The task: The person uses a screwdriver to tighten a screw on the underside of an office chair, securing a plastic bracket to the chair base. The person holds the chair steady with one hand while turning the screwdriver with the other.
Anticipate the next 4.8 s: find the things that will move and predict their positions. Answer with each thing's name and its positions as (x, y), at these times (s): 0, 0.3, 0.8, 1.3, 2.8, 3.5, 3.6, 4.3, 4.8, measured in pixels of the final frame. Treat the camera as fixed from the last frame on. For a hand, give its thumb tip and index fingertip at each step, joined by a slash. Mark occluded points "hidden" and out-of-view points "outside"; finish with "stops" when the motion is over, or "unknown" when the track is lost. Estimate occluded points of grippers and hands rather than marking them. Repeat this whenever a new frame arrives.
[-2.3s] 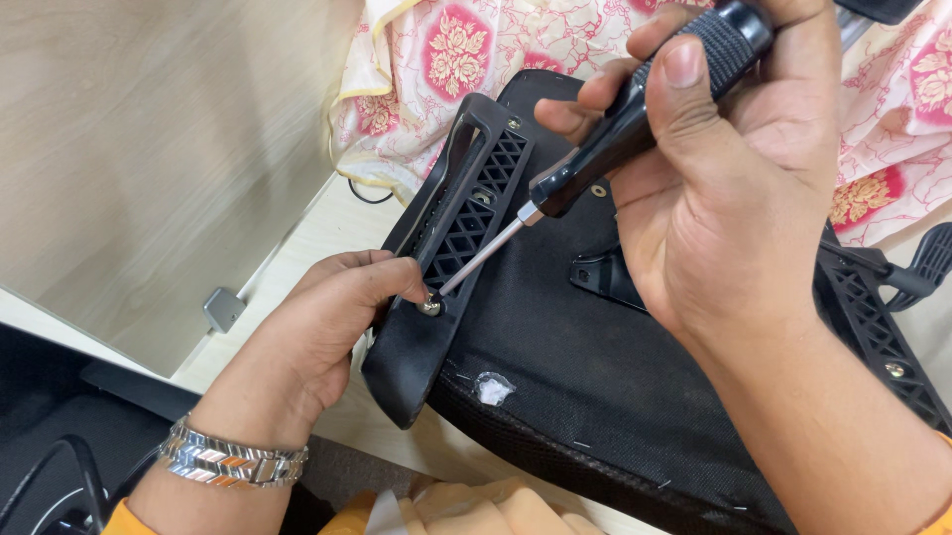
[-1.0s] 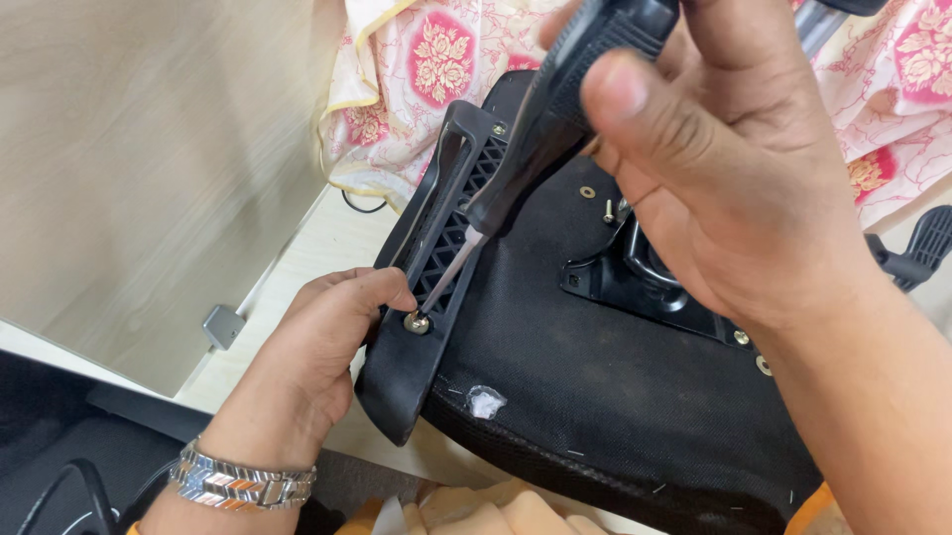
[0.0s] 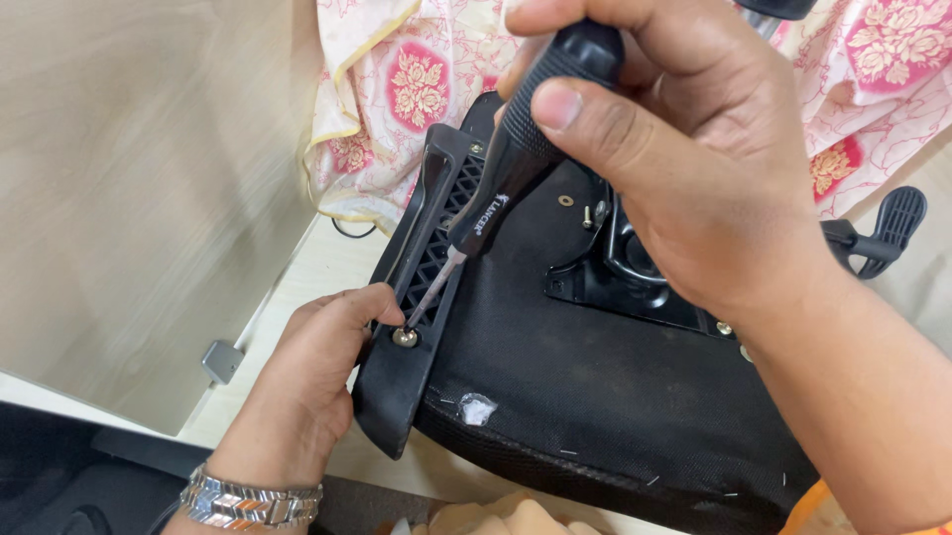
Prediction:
black-handled screwdriver: (510, 171) (536, 187) (540, 176) (552, 187) (551, 179) (538, 173) (534, 166) (519, 179) (526, 161)
silver screw: (405, 337) (426, 323) (466, 312) (483, 306) (478, 303) (458, 299) (452, 299) (445, 308) (454, 306)
right hand: (550, 108)/(543, 46) (555, 132)/(563, 47) (568, 171)/(598, 44) (577, 165)/(579, 61) (524, 217)/(564, 61) (529, 197)/(563, 24) (542, 202)/(568, 30) (549, 194)/(556, 52) (532, 171)/(576, 0)

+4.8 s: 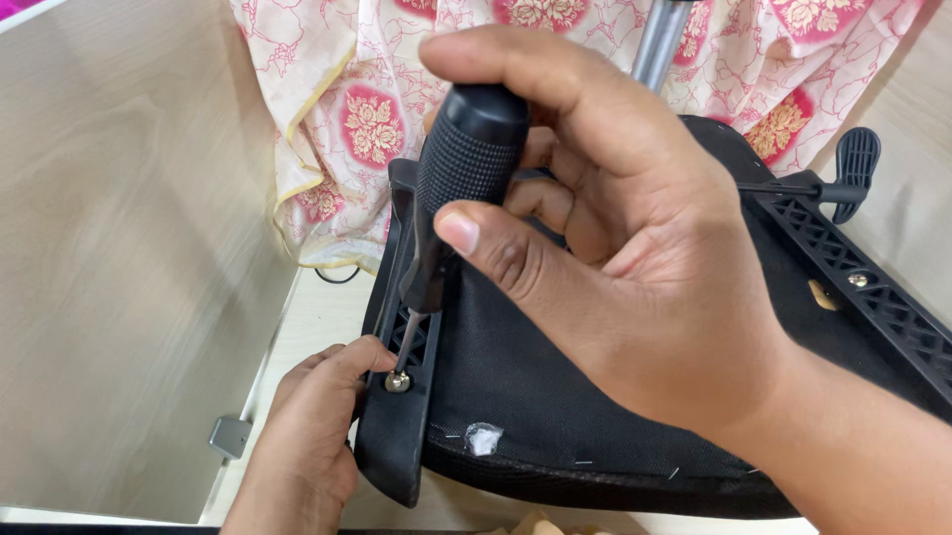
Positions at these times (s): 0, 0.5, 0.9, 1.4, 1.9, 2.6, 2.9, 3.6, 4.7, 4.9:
black-handled screwdriver: (439, 223) (429, 238) (433, 224) (457, 215) (469, 263) (487, 238) (484, 258) (495, 248) (504, 268) (497, 263)
right hand: (447, 231)/(447, 64) (447, 267)/(424, 121) (436, 264)/(421, 123) (462, 259)/(459, 135) (478, 296)/(460, 169) (495, 278)/(502, 122) (492, 291)/(487, 156) (508, 275)/(531, 125) (540, 291)/(544, 139) (526, 293)/(531, 146)

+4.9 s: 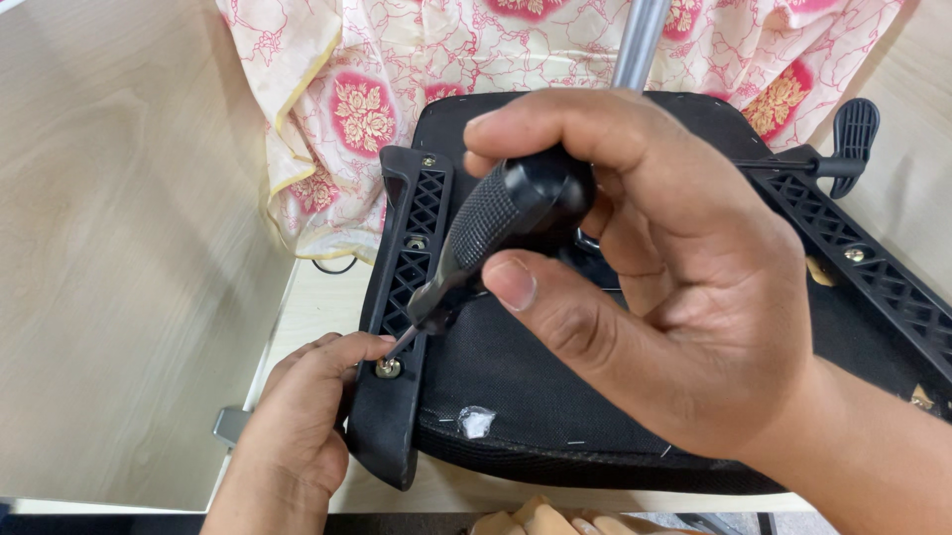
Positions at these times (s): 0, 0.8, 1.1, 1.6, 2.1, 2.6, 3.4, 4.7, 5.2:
black-handled screwdriver: (473, 245) (476, 235) (471, 236) (479, 235) (450, 249) (454, 228) (431, 217) (431, 247) (420, 235)
right hand: (504, 275)/(503, 123) (495, 246)/(494, 88) (500, 248)/(486, 104) (506, 243)/(494, 95) (475, 278)/(438, 147) (457, 249)/(452, 102) (442, 258)/(417, 131) (452, 257)/(414, 74) (434, 228)/(409, 78)

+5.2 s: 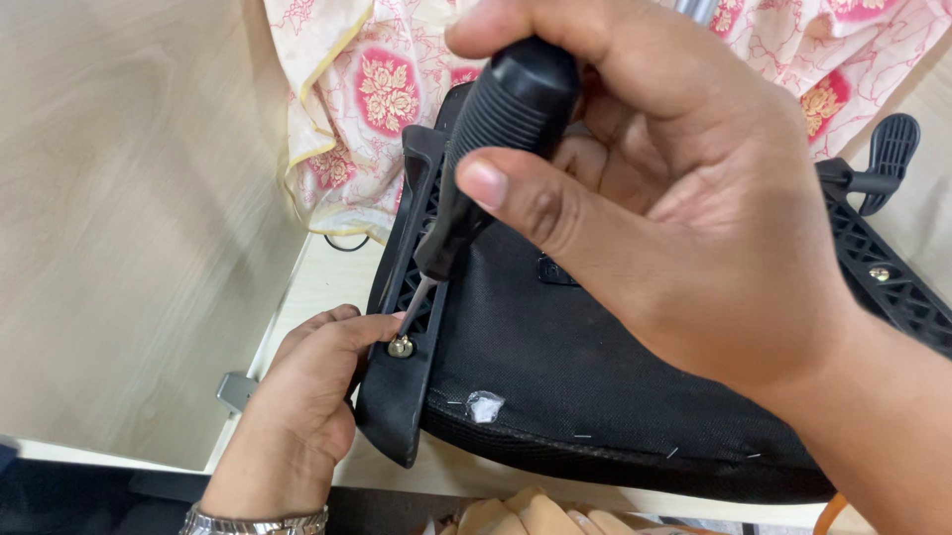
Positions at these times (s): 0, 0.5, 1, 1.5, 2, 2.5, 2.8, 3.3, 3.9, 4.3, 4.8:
black-handled screwdriver: (464, 190) (432, 204) (422, 182) (447, 169) (521, 239) (430, 306) (433, 298) (664, 414) (643, 407) (646, 417) (589, 358)
silver screw: (400, 346) (381, 352) stops
left hand: (395, 317)/(380, 326) (376, 289)/(397, 300) (390, 306)/(392, 319) (391, 307)/(389, 323) (390, 304)/(393, 318) (376, 298)/(391, 307) (373, 294)/(394, 306) (373, 305)/(389, 311) (374, 306)/(395, 310) (381, 271)/(416, 296) (393, 268)/(418, 308)
right hand: (480, 183)/(471, 26) (472, 173)/(451, 56) (449, 121)/(401, 27) (482, 83)/(438, 6) (424, 146)/(414, 135) (388, 343)/(415, 330) (387, 341)/(422, 313) (441, 501)/(441, 365) (481, 462)/(439, 364) (477, 456)/(383, 346) (440, 435)/(393, 342)

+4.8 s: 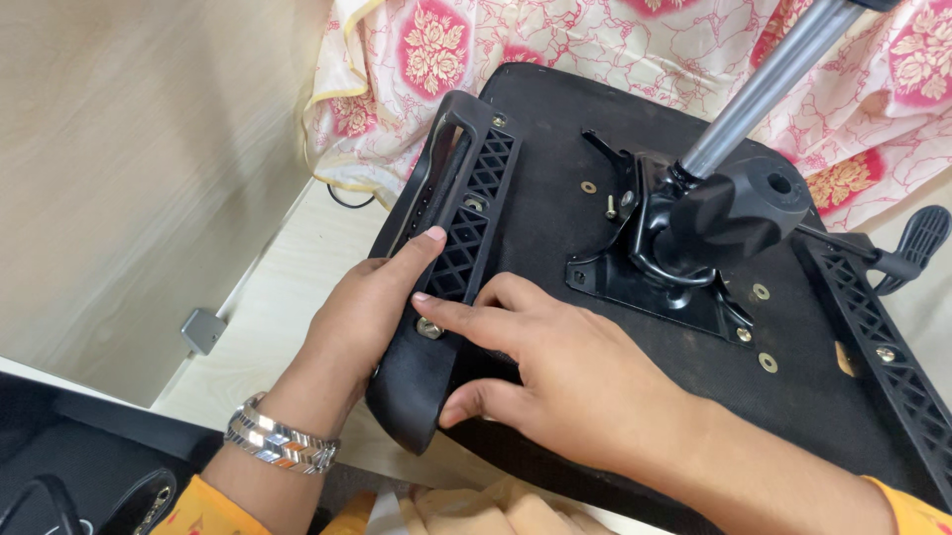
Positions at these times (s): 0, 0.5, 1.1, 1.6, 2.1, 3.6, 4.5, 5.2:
black-handled screwdriver: (628, 371) (587, 305) (516, 284) (458, 267) (451, 268) (551, 168) (580, 179) (551, 173)
black plastic lattice bracket: (446, 263) (440, 265) (435, 260) (432, 257) (429, 242) (437, 262) stops
left hand: (431, 233)/(434, 281) (433, 238)/(438, 274) (413, 255)/(418, 258) (404, 258)/(414, 263) (395, 258)/(412, 268) (421, 303)/(405, 263) (424, 289)/(400, 266) (426, 283)/(403, 271)
right hand: (454, 418)/(423, 310) (461, 354)/(422, 325) (452, 315)/(422, 318) (442, 321)/(419, 314) (409, 325)/(420, 300) (573, 115)/(611, 13) (590, 139)/(655, 29) (546, 151)/outside

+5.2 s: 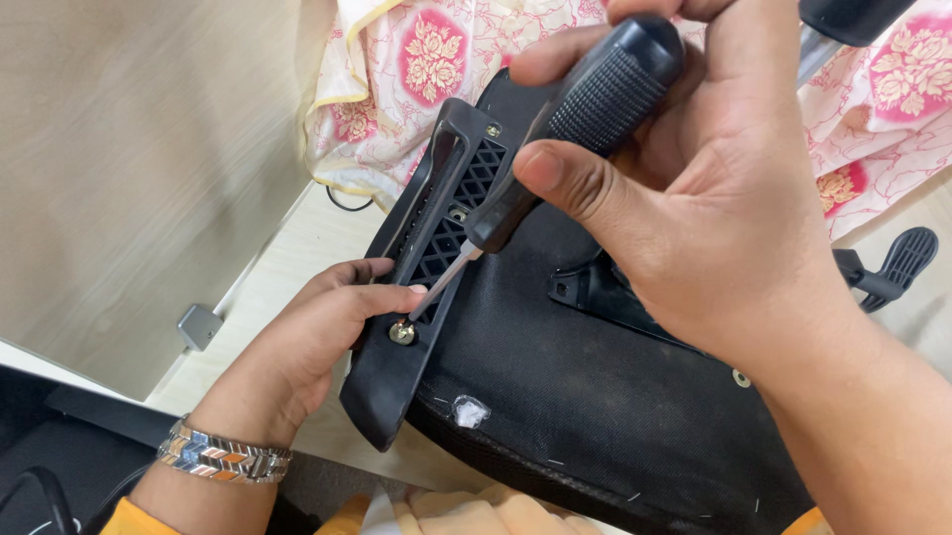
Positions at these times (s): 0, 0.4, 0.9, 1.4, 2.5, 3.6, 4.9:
black-handled screwdriver: (524, 186) (495, 169) (497, 159) (494, 162) (480, 165) (463, 165) (469, 166)
silver screw: (402, 333) (399, 325) (395, 318) (393, 318) (392, 306) (401, 303) (402, 303)
right hand: (519, 165)/(610, 5) (537, 168)/outside (572, 135)/outside (558, 139)/outside (488, 156)/(521, 16) (486, 160)/outside (464, 196)/(493, 36)

